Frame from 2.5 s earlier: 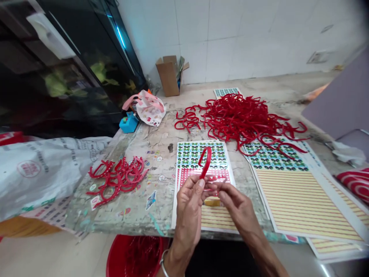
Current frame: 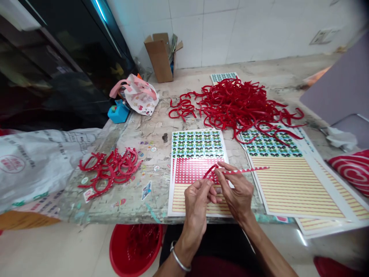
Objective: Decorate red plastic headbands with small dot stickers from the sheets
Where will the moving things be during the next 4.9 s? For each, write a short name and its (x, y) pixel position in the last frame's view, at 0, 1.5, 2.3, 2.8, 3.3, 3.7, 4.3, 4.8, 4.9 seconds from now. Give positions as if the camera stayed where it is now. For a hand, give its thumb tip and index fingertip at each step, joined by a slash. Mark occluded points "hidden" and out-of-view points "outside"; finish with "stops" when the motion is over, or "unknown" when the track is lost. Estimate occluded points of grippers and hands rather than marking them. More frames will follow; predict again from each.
red plastic headband: (213, 168) (214, 174) (215, 178) (217, 177) (215, 177) (217, 181) (223, 185) (226, 176) (226, 176)
red polka-dot sticker strip: (239, 171) (226, 158) (228, 163) (235, 167) (231, 165) (218, 174) (224, 187) (226, 177) (227, 177)
left hand: (213, 181)/(215, 190) (213, 187)/(217, 189) (219, 190)/(222, 188) (223, 191)/(226, 188) (218, 188)/(221, 197) (214, 194)/(217, 204) (221, 198)/(226, 202) stops
right hand: (220, 175)/(215, 173) (219, 173)/(217, 170) (221, 172)/(220, 173) (228, 177)/(228, 179) (222, 177)/(221, 180) (220, 181)/(216, 174) (226, 175)/(222, 172) (221, 192)/(223, 168) (221, 192)/(223, 166)

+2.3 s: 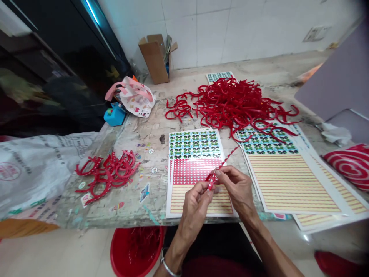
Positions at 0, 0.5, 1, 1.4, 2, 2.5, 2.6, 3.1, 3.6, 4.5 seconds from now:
red plastic headband: (212, 178) (213, 177) (212, 177) (213, 181) (220, 185) (222, 176) (222, 176) (220, 181) (220, 185) (151, 177)
red polka-dot sticker strip: (223, 163) (230, 166) (226, 164) (214, 174) (220, 187) (222, 177) (222, 177) (220, 181) (220, 187) hidden
left hand: (215, 190)/(218, 188) (219, 191)/(223, 188) (214, 188)/(217, 197) (210, 194)/(214, 204) (217, 198)/(222, 202) (217, 197)/(222, 198) (218, 197)/(222, 200) (217, 198)/(224, 201) (217, 202)/(221, 209) (150, 182)/(148, 174)
right hand: (217, 172)/(217, 173) (223, 177)/(224, 178) (218, 177)/(217, 180) (216, 181)/(212, 174) (222, 175)/(218, 172) (217, 193)/(218, 168) (217, 192)/(219, 166) (215, 192)/(215, 166) (218, 190)/(217, 169) (239, 138)/(237, 140)

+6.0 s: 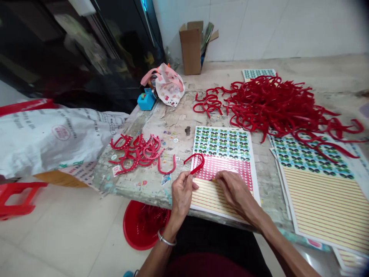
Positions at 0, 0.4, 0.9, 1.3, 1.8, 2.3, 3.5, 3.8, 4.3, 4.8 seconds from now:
red plastic headband: (201, 157) (200, 157) (200, 157) (202, 156) (237, 155) (236, 155) (300, 113) (277, 133) (270, 151) (266, 174)
yellow craft knife: (215, 181) (212, 177) (209, 173) (223, 175) (247, 179) (259, 173) (289, 180) stops
red polka-dot sticker strip: hidden hidden (198, 177) (209, 178) (227, 180) (236, 179) (302, 159) (281, 167) (276, 177) (270, 176)
left hand: (193, 175)/(195, 176) (192, 175)/(195, 176) (192, 175)/(195, 175) (195, 175)/(197, 175) (225, 176)/(225, 176) (229, 176)/(223, 174) (266, 156)/(270, 153) (260, 166)/(261, 164) (262, 178)/(260, 175) (259, 191)/(262, 197)
right hand: (219, 182)/(217, 184) (205, 175)/(204, 176) (202, 175)/(206, 174) unknown

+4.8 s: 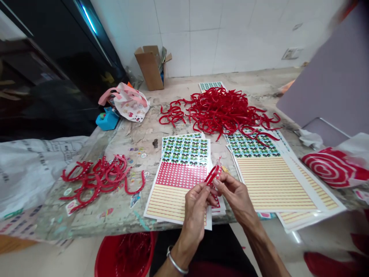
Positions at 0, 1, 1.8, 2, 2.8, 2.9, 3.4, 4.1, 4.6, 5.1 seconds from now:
red plastic headband: (215, 169) (214, 170) (214, 170) (214, 171) (214, 173) (214, 173) (213, 176) (211, 182) (213, 188) (216, 195)
red polka-dot sticker strip: (218, 171) (218, 174) (218, 174) (217, 175) (224, 177) (228, 174) (224, 168) (223, 172) (219, 182) (218, 190)
left hand: (212, 186)/(215, 190) (213, 187)/(217, 192) (213, 187)/(217, 191) (212, 185)/(215, 193) (214, 187)/(215, 196) (214, 187)/(215, 196) (212, 191)/(215, 200) (214, 198)/(216, 201) (217, 202)/(218, 210) (221, 206)/(223, 207)
right hand: (215, 182)/(216, 185) (215, 181)/(216, 184) (215, 181)/(216, 184) (214, 182)/(214, 185) (216, 184)/(213, 184) (216, 183)/(214, 181) (220, 175)/(218, 175) (218, 188)/(216, 187) (216, 189)/(214, 187) (218, 190)/(215, 191)

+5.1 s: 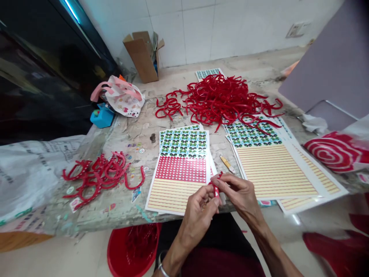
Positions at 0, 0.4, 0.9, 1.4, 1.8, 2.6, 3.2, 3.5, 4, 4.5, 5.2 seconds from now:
red plastic headband: (215, 186) (217, 186) (220, 186) (216, 186) (220, 184) (216, 181) (219, 188) (203, 181) (143, 174) (138, 179) (138, 179)
red polka-dot sticker strip: (217, 182) (220, 183) (231, 188) (225, 176) (223, 179) (216, 182) (220, 196) (200, 187) hidden hidden hidden
left hand: (219, 198)/(222, 198) (221, 198)/(225, 196) (221, 200)/(224, 196) (217, 198)/(221, 198) (219, 204)/(222, 208) (216, 201)/(223, 198) (220, 209)/(225, 217) (200, 203)/(208, 206) (139, 182)/(138, 172) (166, 181)/(161, 172) (166, 186)/(161, 175)
right hand: (217, 182)/(215, 182) (221, 182)/(219, 184) (228, 190)/(225, 188) (220, 184)/(217, 181) (221, 190)/(213, 168) (214, 192)/(212, 176) (218, 183)/(215, 185) (200, 176)/(196, 173) (186, 190)/(183, 187) (199, 182)/(199, 169) (208, 177)/(210, 162)

